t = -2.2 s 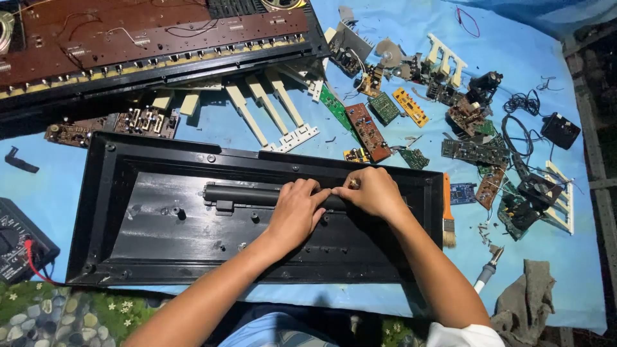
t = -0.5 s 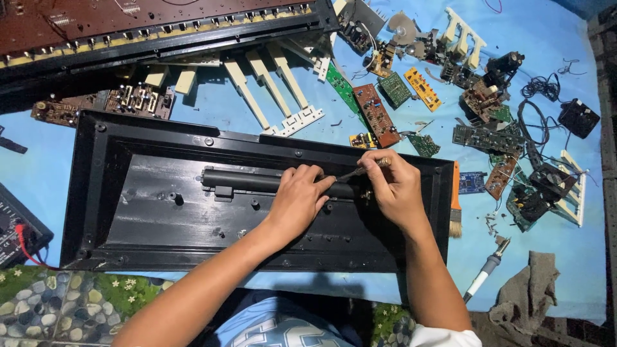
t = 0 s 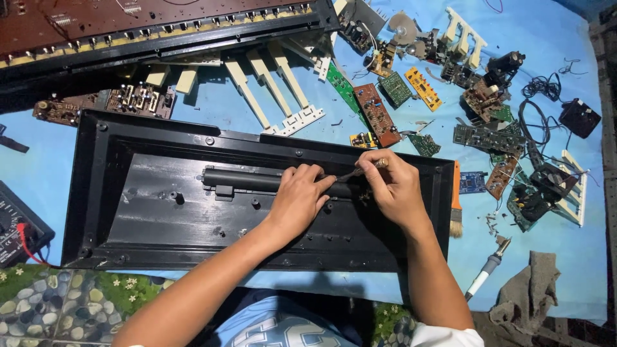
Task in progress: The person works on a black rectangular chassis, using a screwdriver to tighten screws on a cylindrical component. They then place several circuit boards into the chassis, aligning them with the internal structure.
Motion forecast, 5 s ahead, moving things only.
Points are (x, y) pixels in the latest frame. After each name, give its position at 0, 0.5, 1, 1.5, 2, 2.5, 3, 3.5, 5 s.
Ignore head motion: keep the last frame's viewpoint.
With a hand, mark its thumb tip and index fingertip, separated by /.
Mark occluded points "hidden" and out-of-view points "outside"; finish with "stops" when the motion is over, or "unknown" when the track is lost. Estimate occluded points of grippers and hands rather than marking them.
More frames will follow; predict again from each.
right hand: (364, 162)/(361, 164) (352, 167)/(353, 138) (348, 167)/(348, 150) (351, 170)/(357, 164) (345, 166)/(357, 161) (348, 159)/(350, 136) stops

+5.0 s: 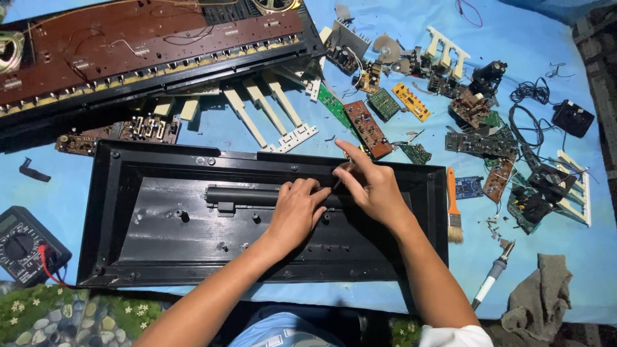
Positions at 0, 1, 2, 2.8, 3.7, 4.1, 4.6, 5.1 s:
small screwdriver with brass-capped handle: (345, 171) (480, 227) (468, 226) (500, 242) (517, 258) (497, 236) (496, 231) (493, 222)
left hand: (324, 208)/(328, 193) (265, 219)/(257, 195) (263, 219)/(255, 195) (264, 219)/(259, 193) (265, 219)/(259, 192) (266, 220)/(260, 193) (267, 216)/(259, 192) (267, 228)/(250, 193)
right hand: (338, 173)/(335, 144) (471, 224)/(473, 214) (454, 223)/(464, 215) (488, 237)/(495, 230) (508, 254)/(508, 249) (485, 231)/(488, 226) (483, 230)/(484, 226) (482, 217)/(484, 215)

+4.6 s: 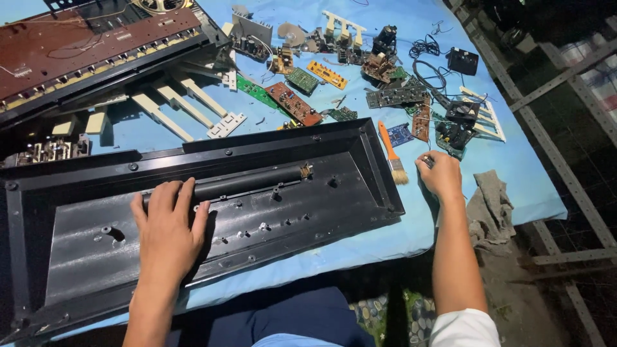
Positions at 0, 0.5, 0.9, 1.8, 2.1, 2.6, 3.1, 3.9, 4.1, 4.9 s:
small screwdriver with brass-capped handle: (428, 161) (423, 153) (295, 167) (265, 184) (264, 183) (265, 184) (266, 182) (266, 177) (268, 177) (271, 180)
left hand: (207, 203)/(191, 182) (209, 214)/(180, 183) (203, 223)/(170, 187) (192, 221)/(167, 188) (192, 221)/(167, 188) (192, 222)/(167, 188) (191, 220)/(167, 187) (191, 218)/(169, 186) (191, 217)/(169, 185) (220, 200)/(207, 175)
right hand: (418, 164)/(418, 161) (413, 152)/(414, 151) (290, 172)/(285, 171) (217, 197)/(216, 196) (215, 197)/(216, 196) (210, 200)/(212, 198) (213, 201)/(214, 199) (214, 198)/(215, 198) (215, 197)/(217, 195) (219, 195)/(216, 195)

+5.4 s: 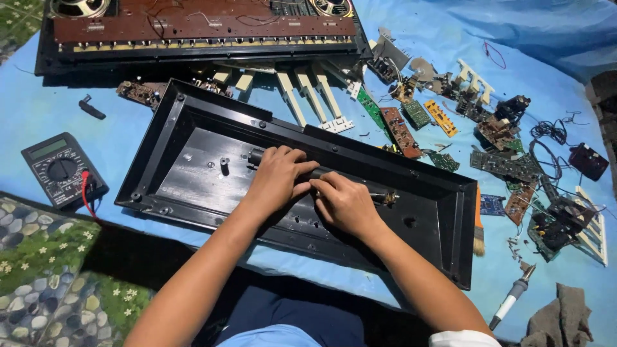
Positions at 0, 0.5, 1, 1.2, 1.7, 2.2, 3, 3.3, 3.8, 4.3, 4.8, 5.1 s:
small screwdriver with brass-capped handle: (368, 196) (367, 160) (339, 165) (336, 165) (335, 163) (334, 160) (325, 156) stops
right hand: (318, 194)/(313, 185) (357, 155)/(350, 144) (340, 153)/(337, 148) (336, 154)/(332, 149) (336, 151)/(333, 146) (334, 148)/(333, 131) (323, 158)/(318, 131) (320, 158)/(317, 130) (314, 164)/(309, 144) (317, 161)/(315, 142) (314, 164)/(310, 146) (315, 165)/(313, 141)

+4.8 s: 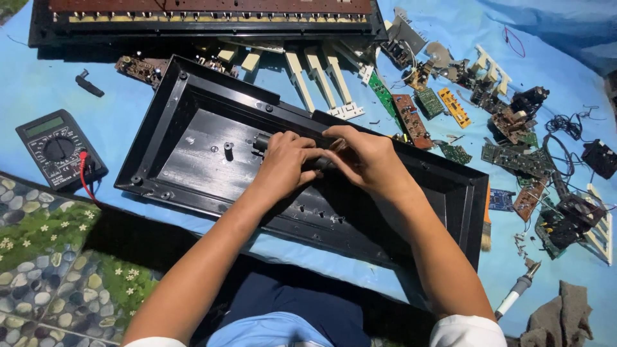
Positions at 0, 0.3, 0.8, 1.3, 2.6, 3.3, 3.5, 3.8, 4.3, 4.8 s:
right hand: (326, 152)/(323, 132) (327, 153)/(326, 127) (327, 150)/(325, 122) (325, 152)/(321, 117) (326, 151)/(325, 117) (326, 151)/(328, 114) (326, 155)/(324, 115) (327, 153)/(324, 112) (324, 152)/(324, 116) (326, 153)/(324, 109)

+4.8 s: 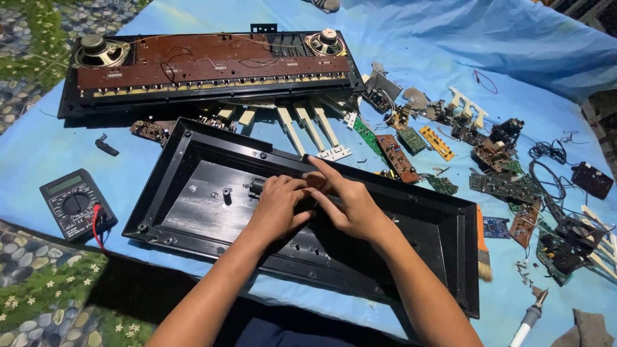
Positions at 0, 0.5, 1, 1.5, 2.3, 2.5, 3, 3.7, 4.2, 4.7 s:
small screwdriver with brass-capped handle: (314, 186) (317, 190) (318, 189) (498, 191) (536, 284) (536, 281) (535, 267) (535, 258) (496, 230) (417, 221)
left hand: (309, 216)/(308, 199) (307, 217)/(310, 197) (305, 217)/(311, 196) (311, 212)/(316, 192) (342, 224)/(349, 205) (343, 223)/(347, 205) (345, 224)/(346, 205) (345, 221)/(344, 199) stops
right hand: (313, 192)/(307, 155) (316, 196)/(309, 161) (312, 193)/(308, 161) (491, 183)/(506, 155) (525, 283)/(532, 277) (525, 280)/(529, 274) (521, 265)/(528, 263) (528, 256)/(538, 273) (480, 228)/(483, 234) (412, 223)/(408, 222)

